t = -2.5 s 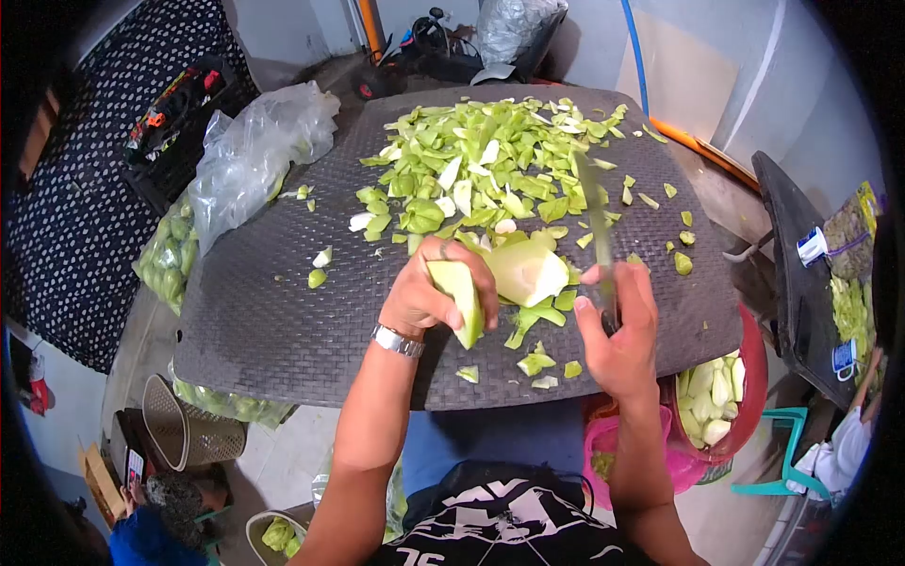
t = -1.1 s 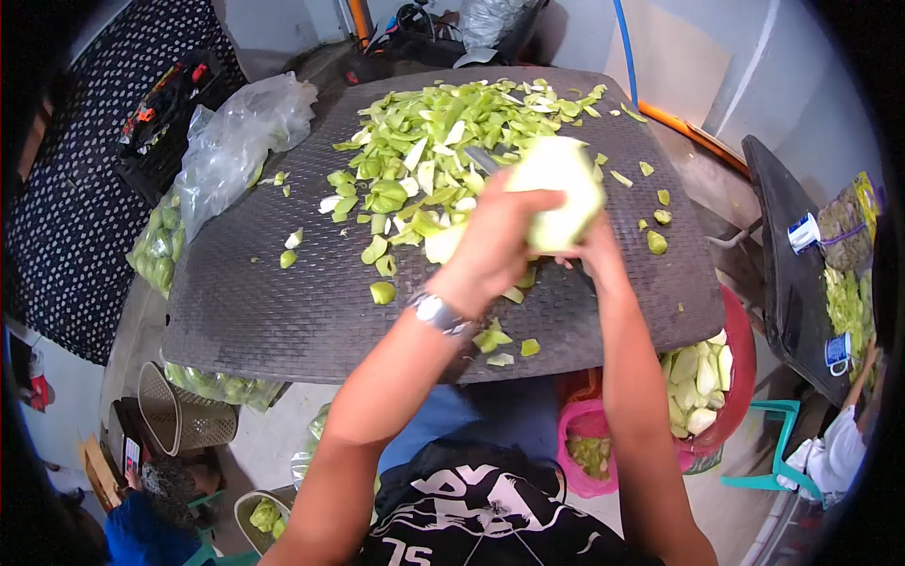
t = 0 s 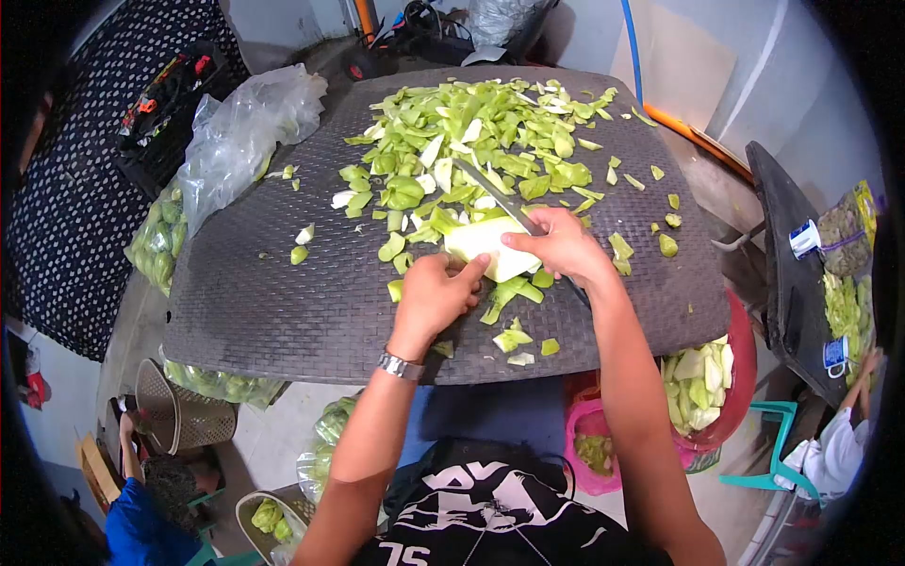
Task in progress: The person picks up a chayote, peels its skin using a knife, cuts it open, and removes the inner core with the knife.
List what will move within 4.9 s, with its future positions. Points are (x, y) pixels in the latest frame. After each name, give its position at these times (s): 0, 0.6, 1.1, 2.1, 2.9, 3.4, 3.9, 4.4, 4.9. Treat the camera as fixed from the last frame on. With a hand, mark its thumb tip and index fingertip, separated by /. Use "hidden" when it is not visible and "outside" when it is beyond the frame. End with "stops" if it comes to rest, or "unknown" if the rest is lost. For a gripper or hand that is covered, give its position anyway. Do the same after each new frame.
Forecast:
knife with broad blade and dark handle: (520, 219) (483, 293) (444, 325) (526, 285) (477, 315) (480, 342) (496, 380) (518, 370) (462, 362)
peeled pale green chayote half: (491, 248) (427, 266) (423, 291) (386, 274) (381, 294) (393, 287) (406, 275) (390, 270) (373, 284)
left hand: (487, 258)/(473, 279) (414, 254)/(429, 244) (421, 275)/(450, 261) (368, 243)/(420, 233) (363, 252)/(410, 242) (381, 245)/(444, 240) (406, 226)/(459, 228) (371, 228)/(430, 224) (348, 250)/(415, 239)
right hand: (504, 240)/(519, 241) (459, 323)/(503, 249) (427, 358)/(479, 256) (518, 269)/(510, 276) (472, 332)/(485, 318) (473, 357)/(484, 352) (495, 402)/(506, 391) (524, 386)/(531, 394) (449, 383)/(489, 369)

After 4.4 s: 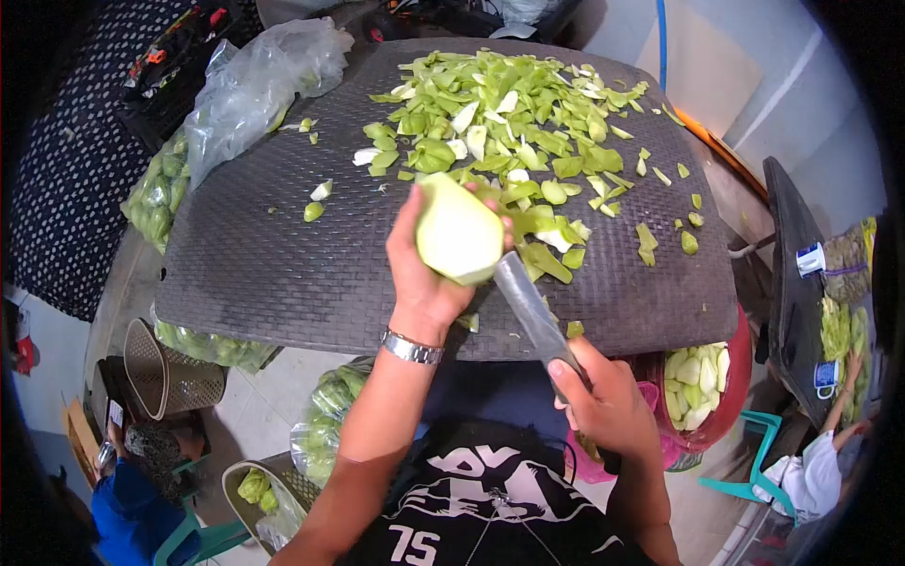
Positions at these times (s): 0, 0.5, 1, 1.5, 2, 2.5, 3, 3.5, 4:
knife with broad blade and dark handle: (553, 351) (499, 339) (495, 329) (507, 326) (507, 328) (513, 292) (507, 298) (515, 301) (504, 299)
peeled pale green chayote half: (458, 229) (450, 240) (455, 246) (449, 271) (435, 258) (432, 227) (433, 222) (439, 227) (447, 230)
left hand: (412, 186)/(475, 188) (383, 207)/(461, 202) (381, 220)/(466, 209) (368, 256)/(456, 220) (393, 238)/(433, 209) (408, 201)/(426, 188) (388, 188)/(431, 176) (396, 186)/(441, 182) (406, 191)/(455, 186)
right hand: (558, 368)/(563, 377) (486, 361)/(525, 348) (483, 350)/(522, 337) (492, 341)/(525, 337) (500, 341)/(526, 347) (524, 255)/(513, 318) (510, 289)/(499, 315) (506, 308)/(514, 314) (496, 308)/(505, 310)

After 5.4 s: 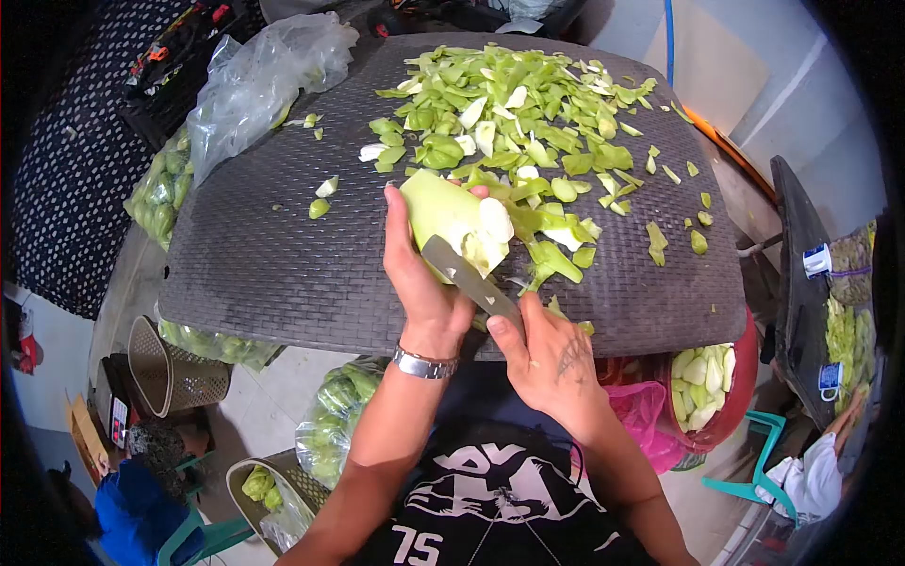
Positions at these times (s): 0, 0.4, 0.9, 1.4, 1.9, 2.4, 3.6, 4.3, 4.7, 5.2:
knife with broad blade and dark handle: (502, 308) (498, 309) (512, 320) (521, 315) (498, 319) (483, 320) (538, 325) (526, 270) (520, 295) (525, 314)
peeled pale green chayote half: (452, 225) (453, 242) (453, 249) (426, 234) (429, 240) (417, 246) (465, 238) (481, 220) (475, 228) (474, 226)
left hand: (385, 194)/(454, 182) (389, 207)/(447, 198) (397, 216)/(447, 198) (361, 212)/(405, 193) (368, 219)/(419, 197) (344, 245)/(399, 204) (403, 197)/(459, 188) (446, 177)/(492, 166) (449, 184)/(477, 174) (451, 187)/(471, 172)
right hand: (488, 323)/(525, 320) (478, 319)/(519, 312) (505, 325)/(536, 330) (518, 328)/(544, 347) (484, 326)/(521, 342) (472, 329)/(505, 343) (551, 312)/(538, 367) (518, 269)/(524, 274) (514, 291)/(516, 296) (519, 306)/(514, 315)

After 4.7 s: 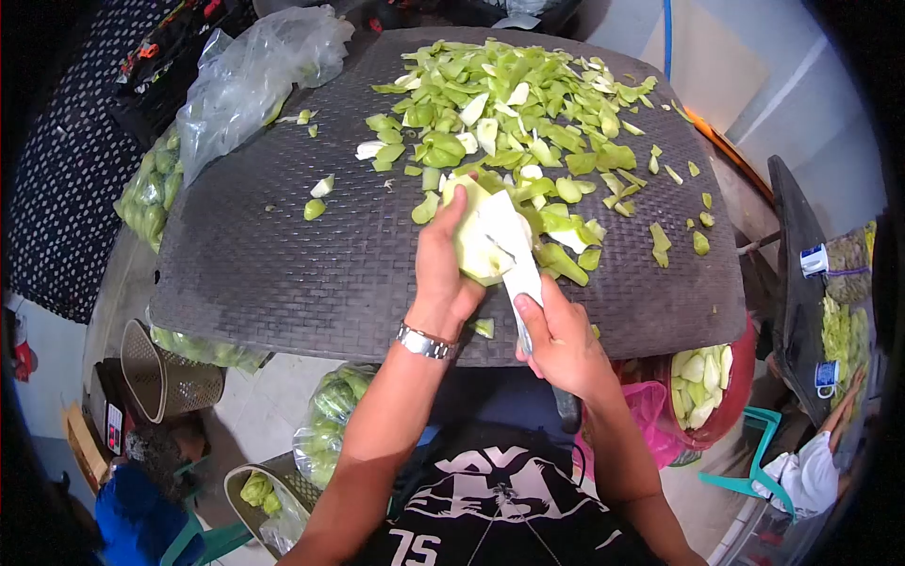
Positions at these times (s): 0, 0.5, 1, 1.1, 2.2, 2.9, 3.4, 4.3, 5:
knife with broad blade and dark handle: (527, 300) (533, 318) (529, 323) (524, 315) (557, 224) (554, 348) (545, 334) (550, 260) (556, 267)
peeled pale green chayote half: (481, 231) (480, 229) (473, 227) (476, 227) (481, 239) (472, 232) (487, 240) (473, 219) (504, 236)
left hand: (454, 185)/(482, 174) (457, 188)/(476, 172) (454, 189)/(467, 173) (453, 187)/(468, 170) (457, 193)/(484, 194) (452, 199)/(479, 187) (466, 198)/(502, 192) (461, 191)/(467, 185) (450, 190)/(482, 191)
right hand: (522, 296)/(523, 301) (528, 312)/(521, 321) (526, 300)/(508, 309) (519, 290)/(503, 299) (528, 224)/(566, 219) (544, 353)/(545, 351) (535, 336)/(529, 344) (553, 215)/(568, 201) (497, 255)/(504, 227)

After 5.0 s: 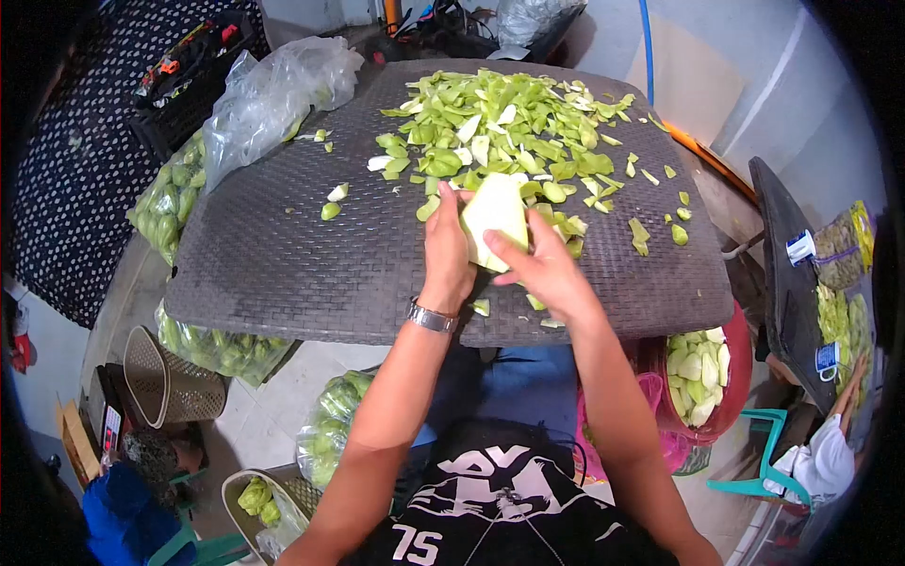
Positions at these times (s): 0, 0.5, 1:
peeled pale green chayote half: (495, 222) (702, 279) hidden
left hand: (449, 185)/(476, 189) (428, 215)/(427, 190) (257, 310)/(257, 321)
right hand: (489, 233)/(495, 215) (711, 275)/(697, 266) (719, 374)/(713, 378)

